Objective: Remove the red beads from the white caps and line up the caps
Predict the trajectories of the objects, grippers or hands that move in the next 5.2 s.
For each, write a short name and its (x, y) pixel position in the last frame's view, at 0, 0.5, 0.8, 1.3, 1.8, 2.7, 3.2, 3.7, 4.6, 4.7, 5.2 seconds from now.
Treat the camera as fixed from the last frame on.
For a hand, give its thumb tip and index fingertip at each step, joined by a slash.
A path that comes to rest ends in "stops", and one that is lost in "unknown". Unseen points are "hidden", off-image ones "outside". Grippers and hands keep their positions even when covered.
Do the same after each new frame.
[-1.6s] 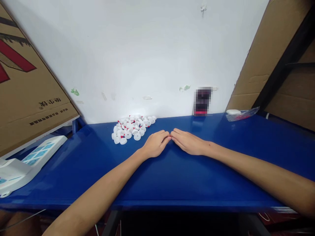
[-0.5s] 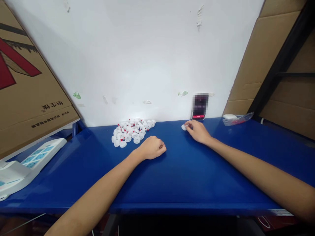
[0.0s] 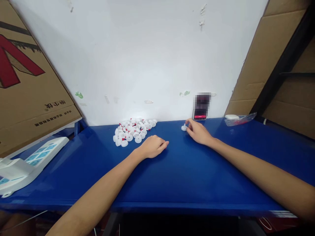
white nozzle cap: hidden hidden hidden (161, 144) (168, 138) (166, 140) (166, 139) (168, 143) (165, 146) (162, 143) (157, 135)
left hand: (170, 143)/(160, 151) (142, 126)/(134, 132) (143, 136)/(135, 139) (162, 142)/(159, 145) (168, 135)/(166, 141) (174, 141)/(164, 144) (172, 141)/(165, 144) (175, 147)/(166, 148) (171, 147)/(160, 147) (169, 144)/(158, 145) (163, 135)/(153, 139)
right hand: (187, 128)/(184, 125) (182, 136)/(182, 136) (182, 136)/(181, 136) (176, 136)/(175, 135) (172, 140)/(169, 140) (171, 143)/(172, 147) (172, 141)/(170, 141) (170, 145)/(171, 145) (177, 139)/(177, 141) (179, 137)/(177, 139) (173, 143)/(168, 138)

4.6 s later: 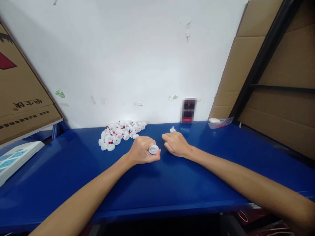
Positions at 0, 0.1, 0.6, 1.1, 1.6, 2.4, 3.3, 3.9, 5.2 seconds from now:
white nozzle cap: (153, 149) (150, 146) (145, 138) (148, 140) (151, 140) (157, 136) (173, 130) (171, 129) (168, 129)
white nozzle cap: hidden hidden hidden hidden hidden hidden (138, 136) (145, 135) (158, 137)
left hand: (158, 150)/(148, 151) (156, 147)/(146, 149) (151, 139)/(141, 142) (154, 143)/(145, 145) (154, 144)/(149, 144) (158, 143)/(155, 134) (138, 137)/(137, 136) (145, 137)/(143, 138) (159, 142)/(158, 143)
right hand: (165, 142)/(165, 144) (167, 140)/(165, 142) (161, 146)/(156, 142) (157, 151)/(157, 152) (160, 145)/(162, 146) (164, 141)/(157, 131) (175, 134)/(171, 122) (173, 135)/(172, 131) (161, 137)/(164, 144)

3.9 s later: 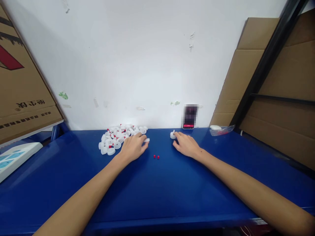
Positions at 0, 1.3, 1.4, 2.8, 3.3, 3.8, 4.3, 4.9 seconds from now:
white nozzle cap: (147, 140) (160, 143) (160, 143) (151, 144) (153, 146) stops
small red bead: hidden (163, 144) (164, 145) (166, 151) hidden hidden hidden hidden
left hand: (147, 142)/(144, 143) (161, 148)/(159, 149) (161, 148)/(159, 149) (154, 142)/(150, 150) (158, 145)/(153, 154) stops
right hand: (175, 140)/(174, 137) (163, 143)/(166, 150) (163, 143)/(165, 151) (167, 154)/(169, 157) (163, 159)/(169, 163) (162, 158)/(168, 159) (165, 157)/(167, 159) (161, 155)/(167, 161)

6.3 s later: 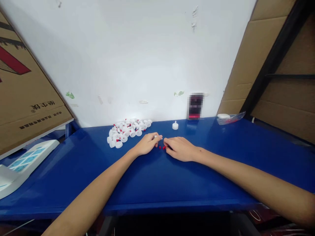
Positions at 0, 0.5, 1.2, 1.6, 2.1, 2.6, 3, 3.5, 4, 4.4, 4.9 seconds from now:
white nozzle cap: (158, 137) (156, 135) (166, 135) (182, 119) (179, 120) (178, 120) (176, 123) (172, 120) (172, 123) stops
white nozzle cap: hidden hidden hidden hidden (139, 133) (150, 140) (151, 139) (150, 139) (151, 139) (155, 136) (151, 132)
left hand: (162, 136)/(158, 144) (160, 137)/(160, 138) (164, 140)/(166, 131) (137, 129)/(136, 128) (138, 132)/(138, 132) (150, 139)/(151, 140) (154, 140)/(154, 141) (154, 139)/(154, 142) (154, 139)/(154, 142) (156, 135)/(160, 134) (154, 134)/(155, 132)
right hand: (168, 148)/(169, 149) (169, 138)/(169, 139) (169, 129)/(173, 135) (186, 114)/(189, 119) (182, 119)/(183, 122) (181, 119)/(181, 120) (179, 121)/(178, 121) (174, 118)/(174, 119) (173, 118)/(175, 121) (159, 128)/(164, 131) (157, 132)/(158, 136)

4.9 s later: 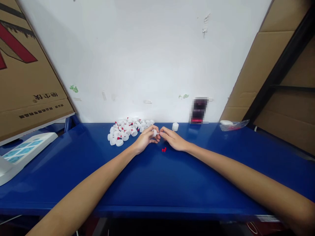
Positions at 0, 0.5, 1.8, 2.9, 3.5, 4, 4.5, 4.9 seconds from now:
white nozzle cap: (155, 132) (156, 136) (152, 136) (155, 137) (157, 137) (162, 138) (160, 136) (168, 123)
small red bead: (159, 134) (160, 135) (168, 140) (167, 148) stops
left hand: (157, 134)/(158, 133) (159, 135)/(157, 135) (157, 134)/(154, 134) (160, 134)/(156, 135) (156, 135)/(159, 132) (165, 142)/(163, 129) (165, 141)/(161, 127) (157, 132)/(157, 127)
right hand: (160, 133)/(161, 137) (160, 134)/(164, 139) (169, 143)/(171, 143) (169, 150)/(169, 150) (168, 139)/(166, 136) (168, 144)/(157, 134) (168, 146)/(157, 132) (174, 134)/(168, 120)

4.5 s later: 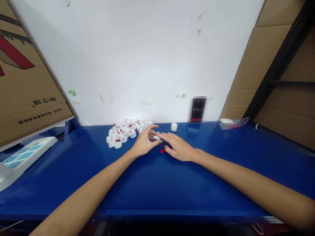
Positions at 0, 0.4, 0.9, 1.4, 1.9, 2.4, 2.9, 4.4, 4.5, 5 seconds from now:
white nozzle cap: (157, 137) (166, 124) (175, 122) stops
white nozzle cap: hidden hidden hidden hidden (132, 133) (154, 137) (159, 140) (152, 139) stops
small red bead: hidden hidden hidden hidden hidden (158, 133) (164, 137) (169, 146) (167, 148) (167, 150)
left hand: (163, 141)/(159, 128) (155, 133)/(155, 127) (136, 124)/(139, 124) (134, 130)/(135, 129) (131, 134)/(131, 134) (150, 137)/(154, 136) (155, 140)/(161, 139) (155, 141)/(157, 138) (155, 142)/(157, 138) (159, 141)/(159, 136)
right hand: (167, 147)/(155, 133) (172, 134)/(165, 120) (179, 130)/(175, 117) (179, 130)/(174, 121) (178, 132)/(173, 127) (165, 142)/(160, 133) (163, 139)/(165, 142) (171, 148)/(171, 150) (170, 149)/(170, 151) (167, 145)/(158, 140)

